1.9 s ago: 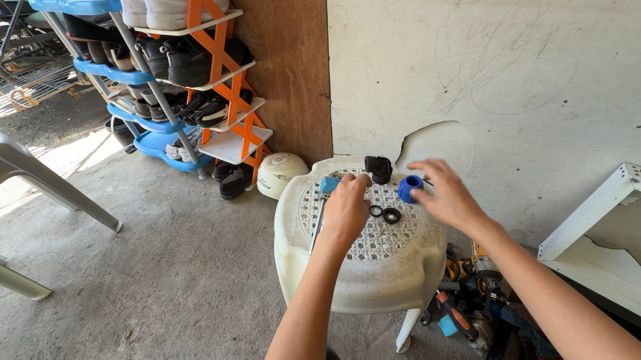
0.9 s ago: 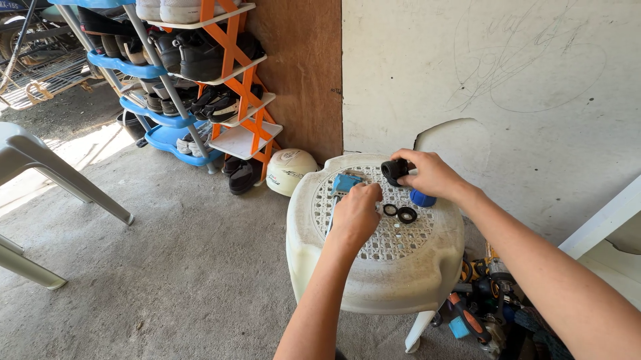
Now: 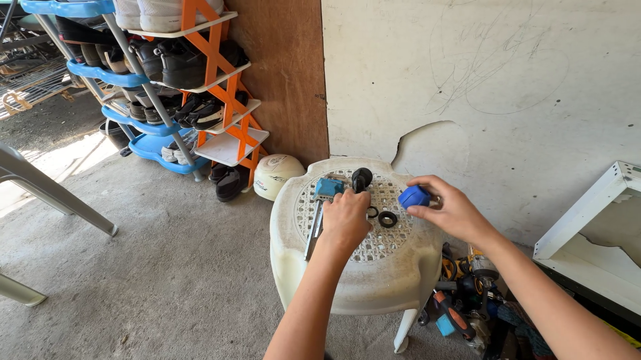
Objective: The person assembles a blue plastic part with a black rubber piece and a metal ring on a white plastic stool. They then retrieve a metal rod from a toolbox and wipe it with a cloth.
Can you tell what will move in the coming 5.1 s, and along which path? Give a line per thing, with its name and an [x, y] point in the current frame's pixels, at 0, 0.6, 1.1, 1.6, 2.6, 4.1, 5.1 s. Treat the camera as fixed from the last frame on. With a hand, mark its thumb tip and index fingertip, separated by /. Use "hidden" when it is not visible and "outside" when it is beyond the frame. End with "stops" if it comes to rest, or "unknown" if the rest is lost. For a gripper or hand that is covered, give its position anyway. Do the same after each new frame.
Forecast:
blue plastic compression nut: [414, 198] [413, 199] [409, 194] [349, 165] [401, 189] [411, 200] [369, 170]
white split grip ring: hidden hidden hidden [359, 216] [397, 191] [403, 200] [362, 171]
left hand: [368, 229]/[364, 206] [361, 221]/[362, 197] [393, 184]/[388, 188] [353, 165]/[345, 165] [396, 207]/[399, 171] [408, 222]/[414, 183] [367, 183]/[361, 154]
right hand: [406, 210]/[407, 186] [401, 216]/[403, 175] [395, 210]/[407, 180] [390, 208]/[393, 178] [402, 205]/[402, 197] [404, 204]/[418, 197] [378, 228]/[378, 223]

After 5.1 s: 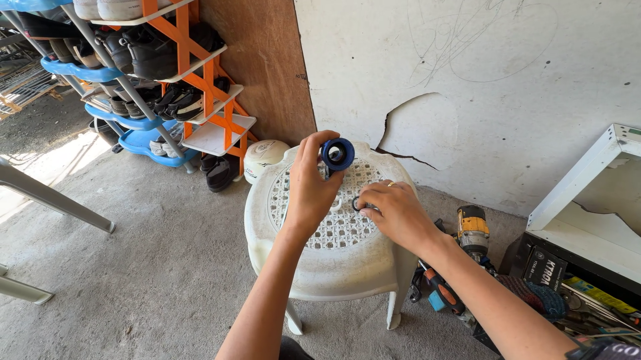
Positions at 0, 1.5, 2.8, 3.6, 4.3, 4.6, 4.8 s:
blue plastic compression nut: [338, 154] [368, 179] [330, 153] [351, 156] [368, 186] [372, 182] [373, 178]
white split grip ring: [337, 154] [368, 182] [363, 182] [389, 171] [393, 183] [394, 188] [395, 192]
left hand: [344, 167]/[335, 136] [376, 198]/[370, 161] [323, 149]/[333, 143] [341, 157]/[343, 147] [345, 181]/[371, 182] [350, 184]/[353, 181] [354, 206]/[353, 190]
right hand: [362, 212]/[362, 207] [370, 175]/[372, 167] [375, 179]/[365, 183] [397, 157]/[388, 166] [367, 203]/[367, 172] [374, 186]/[378, 181] [381, 172]/[374, 184]

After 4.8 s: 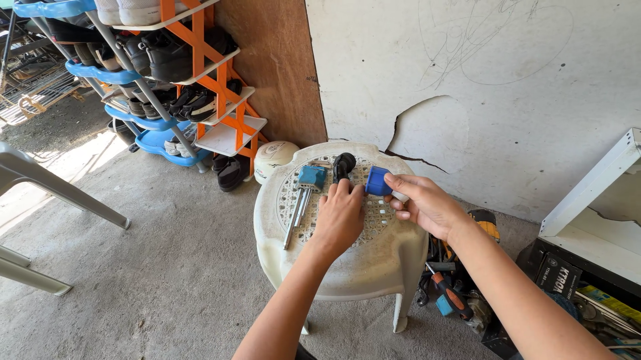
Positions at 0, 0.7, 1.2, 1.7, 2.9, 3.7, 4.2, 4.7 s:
blue plastic compression nut: [379, 182] [362, 171] [375, 178] [396, 195] [386, 186] [354, 171] [363, 174] [367, 179]
white split grip ring: [400, 196] [401, 180] [412, 163] hidden [382, 186] [354, 171] [362, 175] [364, 181]
left hand: [359, 209]/[359, 194] [377, 180]/[356, 155] [385, 195]/[373, 159] [392, 207]/[406, 166] [393, 199]/[392, 164] [357, 186]/[354, 154] [365, 188]/[363, 156] [370, 193]/[367, 161]
right hand: [386, 177]/[379, 188] [399, 177]/[386, 173] [425, 161]/[416, 164] [396, 197]/[396, 187] [389, 187]/[395, 170] [367, 225]/[362, 206] [366, 213]/[360, 206] [386, 184]/[388, 179]

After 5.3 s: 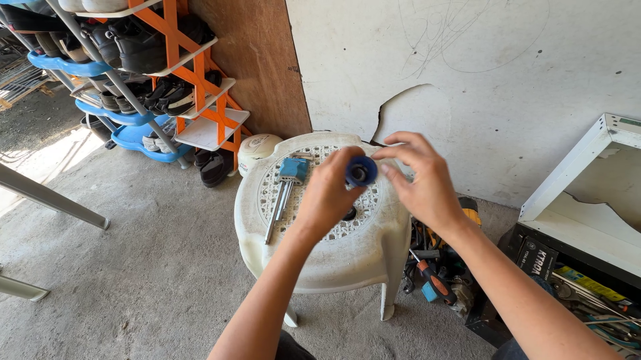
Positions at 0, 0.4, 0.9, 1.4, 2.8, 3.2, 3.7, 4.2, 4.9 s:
blue plastic compression nut: [361, 171] [345, 163] [365, 175] [366, 176] [348, 163] [386, 166] [401, 166] [422, 171] [410, 175]
black threaded elbow fitting: [353, 159] [353, 159] [353, 159] [353, 159] [383, 145] [439, 154] [462, 161] [484, 181] [509, 184]
thin black rubber O-ring: [360, 173] [344, 165] hidden hidden hidden hidden hidden hidden hidden
thick black bushing ring: [350, 213] [349, 213] [385, 162] [368, 169] [349, 161] [388, 162] hidden hidden [411, 174]
left hand: [366, 184]/[361, 153] [352, 180]/[341, 148] [376, 190]/[362, 163] [378, 192]/[362, 158] [357, 182]/[343, 148] [394, 185]/[382, 150] [411, 185]/[401, 149] [415, 186]/[429, 151] [392, 157]/[419, 157]
right hand: [379, 172]/[375, 161] [349, 223]/[347, 205] [391, 163]/[385, 151] [371, 176]/[370, 173] [383, 150]/[373, 143] [440, 136]/[414, 138] [427, 165]/[412, 150] [439, 151]/[425, 161] [444, 145]/[440, 162]

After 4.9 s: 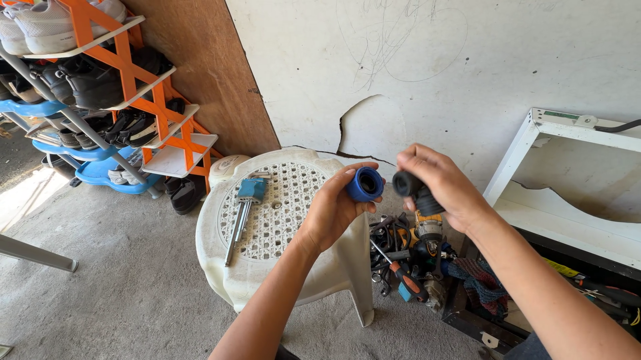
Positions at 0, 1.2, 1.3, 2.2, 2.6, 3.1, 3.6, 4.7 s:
blue plastic compression nut: [366, 185] [354, 183] [338, 186] [325, 191] [325, 191] [325, 191] [325, 191] [356, 193]
black threaded elbow fitting: [417, 191] [414, 202] [414, 198] [416, 193] [415, 192] [409, 189] [400, 189] [387, 181]
thick black bushing ring: [369, 183] [377, 171] [379, 169] [393, 179] [394, 181] [378, 181] [380, 184] [361, 193]
left hand: [350, 169]/[377, 166] [359, 194]/[347, 168] [348, 196]/[334, 174] [393, 196]/[388, 163] [398, 196]/[393, 168] [384, 197]/[381, 162] [387, 199]/[383, 154] [369, 213]/[359, 178]
right hand: [396, 154]/[395, 169] [390, 175]/[381, 179] [391, 168]/[381, 174] [401, 158]/[395, 164] [405, 157]/[400, 162] [398, 159]/[396, 164] [385, 168]/[379, 171] [370, 197]/[371, 176]

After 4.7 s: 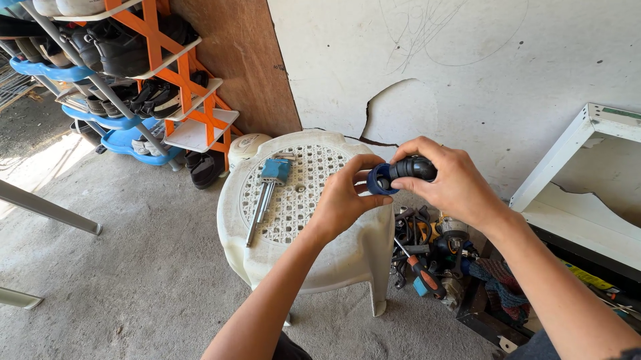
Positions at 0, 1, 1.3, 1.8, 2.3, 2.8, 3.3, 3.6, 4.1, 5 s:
blue plastic compression nut: [380, 180] [383, 179] [392, 185] [395, 185] [400, 188] [396, 185] [392, 178] [390, 174] [387, 172] [378, 173]
black threaded elbow fitting: [414, 170] [427, 190] [432, 200] [437, 178] [433, 173] [436, 180] [428, 171] [417, 186] [435, 175] [434, 170]
thick black bushing ring: [385, 181] [388, 177] [398, 186] [400, 179] [403, 186] [397, 180] [396, 176] [396, 174] [395, 171] [379, 172]
left hand: [391, 202]/[382, 165] [396, 200]/[383, 165] [401, 208]/[393, 168] [404, 207]/[393, 169] [407, 210]/[398, 171] [399, 201]/[396, 167] [402, 189]/[399, 163] [397, 193]/[401, 154] [397, 194]/[387, 156] [386, 195]/[378, 149]
right hand: [394, 185]/[396, 164] [397, 189]/[391, 181] [405, 179]/[399, 184] [404, 188]/[404, 174] [402, 181]/[409, 173] [422, 173]/[426, 143] [409, 178]/[406, 162] [410, 155]/[404, 162] [431, 145]/[413, 156] [441, 145]/[422, 147]

